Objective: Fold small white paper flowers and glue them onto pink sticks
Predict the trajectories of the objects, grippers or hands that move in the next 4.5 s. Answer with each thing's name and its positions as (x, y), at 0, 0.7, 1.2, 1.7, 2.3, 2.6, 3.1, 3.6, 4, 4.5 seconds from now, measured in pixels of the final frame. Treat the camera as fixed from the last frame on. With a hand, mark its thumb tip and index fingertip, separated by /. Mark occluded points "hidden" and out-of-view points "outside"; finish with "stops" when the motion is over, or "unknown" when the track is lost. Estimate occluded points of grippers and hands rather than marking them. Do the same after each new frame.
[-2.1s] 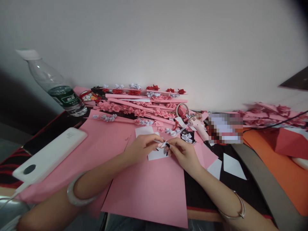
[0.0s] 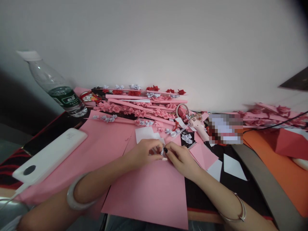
left hand: (163, 158)/(161, 155) (164, 159)/(159, 156) (160, 156)/(162, 156) (159, 156)/(161, 156) (158, 155)/(160, 157) (159, 150)/(159, 154) (163, 148)/(158, 154) (164, 149)/(160, 154) (166, 152)/(163, 158) (166, 152)/(161, 158)
right hand: (168, 151)/(167, 156) (168, 156)/(169, 161) (169, 155)/(169, 161) (167, 158)/(169, 162) (168, 158)/(169, 162) (168, 154)/(166, 156) (168, 149)/(168, 154) (170, 150)/(169, 154) (168, 150)/(168, 156) (166, 150)/(169, 157)

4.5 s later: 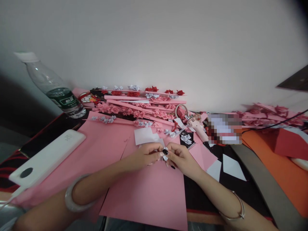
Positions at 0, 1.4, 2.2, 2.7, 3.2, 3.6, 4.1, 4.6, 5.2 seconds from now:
small white paper flower: (165, 154) (163, 150) (163, 149) (161, 146) (162, 146) (163, 148) stops
left hand: (165, 153)/(160, 159) (165, 146)/(159, 156) (165, 145)/(160, 155) (162, 142)/(158, 152) (163, 141)/(158, 152) (163, 143)/(157, 153) (164, 144)/(158, 153) (165, 144)/(159, 154) (164, 145)/(162, 156)
right hand: (165, 151)/(168, 158) (166, 147)/(170, 157) (166, 146)/(169, 157) (167, 148)/(161, 138) (168, 148)/(161, 146) (167, 150)/(164, 155) (168, 148)/(164, 151) (167, 148)/(168, 156) (167, 148)/(171, 157)

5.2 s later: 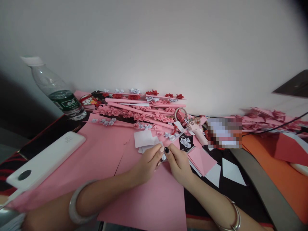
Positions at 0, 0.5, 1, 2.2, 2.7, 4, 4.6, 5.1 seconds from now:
left hand: (164, 149)/(162, 159) (165, 147)/(164, 163) (167, 147)/(165, 160) (166, 153)/(162, 157) (158, 149)/(161, 155) (163, 151)/(166, 146) (161, 146)/(164, 144) (163, 145)/(167, 146)
right hand: (166, 151)/(170, 160) (168, 151)/(170, 159) (170, 149)/(173, 157) (169, 150)/(171, 160) (166, 148)/(167, 156) (168, 151)/(168, 156) (168, 152)/(165, 148) (168, 153)/(165, 149)

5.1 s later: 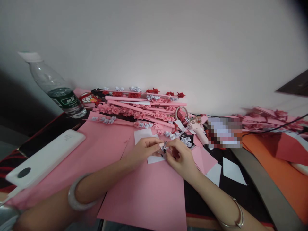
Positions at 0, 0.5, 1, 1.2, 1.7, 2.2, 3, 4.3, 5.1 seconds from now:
left hand: (164, 144)/(168, 145) (163, 145)/(167, 145) (164, 146)/(168, 146) (165, 151)/(167, 145) (164, 150)/(165, 144) (165, 151)/(163, 148) (163, 143)/(164, 142) stops

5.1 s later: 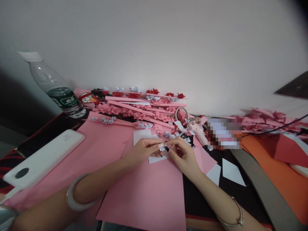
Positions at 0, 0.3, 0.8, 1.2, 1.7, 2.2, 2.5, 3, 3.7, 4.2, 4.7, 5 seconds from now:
small white paper flower: (163, 148) (163, 150) (164, 149) (163, 148) (163, 149) (159, 142) (156, 139) stops
pink hot glue gun: (197, 131) (197, 131) (197, 131) (197, 131) (197, 131) (197, 131) (197, 131) (198, 128) (212, 122) (189, 139) (184, 140) (184, 139)
left hand: (162, 146)/(167, 143) (163, 146)/(163, 148) (163, 146)/(167, 147) (162, 145)/(166, 144) (163, 145)/(166, 148) (162, 144)/(164, 140) (159, 142)/(159, 135) (159, 145)/(161, 138) (157, 142)/(157, 134) (159, 144)/(158, 137) stops
right hand: (170, 149)/(166, 146) (168, 151)/(165, 147) (169, 151)/(165, 148) (170, 149)/(166, 149) (168, 150)/(168, 154) (172, 149)/(164, 145) (194, 135)/(192, 126) (198, 134)/(203, 126) (208, 126)/(207, 134) (186, 146)/(189, 151) (184, 147)/(186, 150) (184, 147)/(189, 152)

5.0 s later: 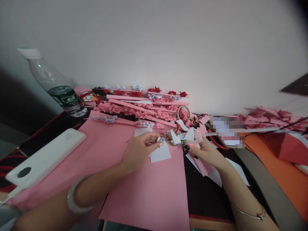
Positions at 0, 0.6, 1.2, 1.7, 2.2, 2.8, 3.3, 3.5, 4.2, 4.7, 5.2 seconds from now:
small white paper flower: (160, 139) (160, 139) (160, 140) (161, 140) (161, 140) (160, 139) (160, 139) (161, 141) (166, 147) stops
pink hot glue gun: (187, 139) (187, 139) (194, 135) (189, 139) (189, 139) (188, 138) (205, 122) (201, 125) stops
left hand: (162, 144)/(160, 138) (161, 144)/(160, 138) (161, 144)/(160, 138) (161, 144)/(161, 138) (161, 144)/(161, 138) (161, 143)/(160, 138) (162, 144)/(159, 138) (162, 145)/(161, 139) (167, 151)/(168, 145) (167, 150)/(169, 147) (166, 143)/(171, 144)
right hand: (187, 147)/(192, 152) (187, 147)/(192, 152) (192, 141)/(200, 150) (188, 146)/(193, 152) (188, 146)/(197, 155) (189, 145)/(190, 147) (204, 130)/(202, 128) (203, 133)/(205, 123) (174, 154)/(172, 146) (174, 151)/(173, 148) (176, 150)/(173, 147)

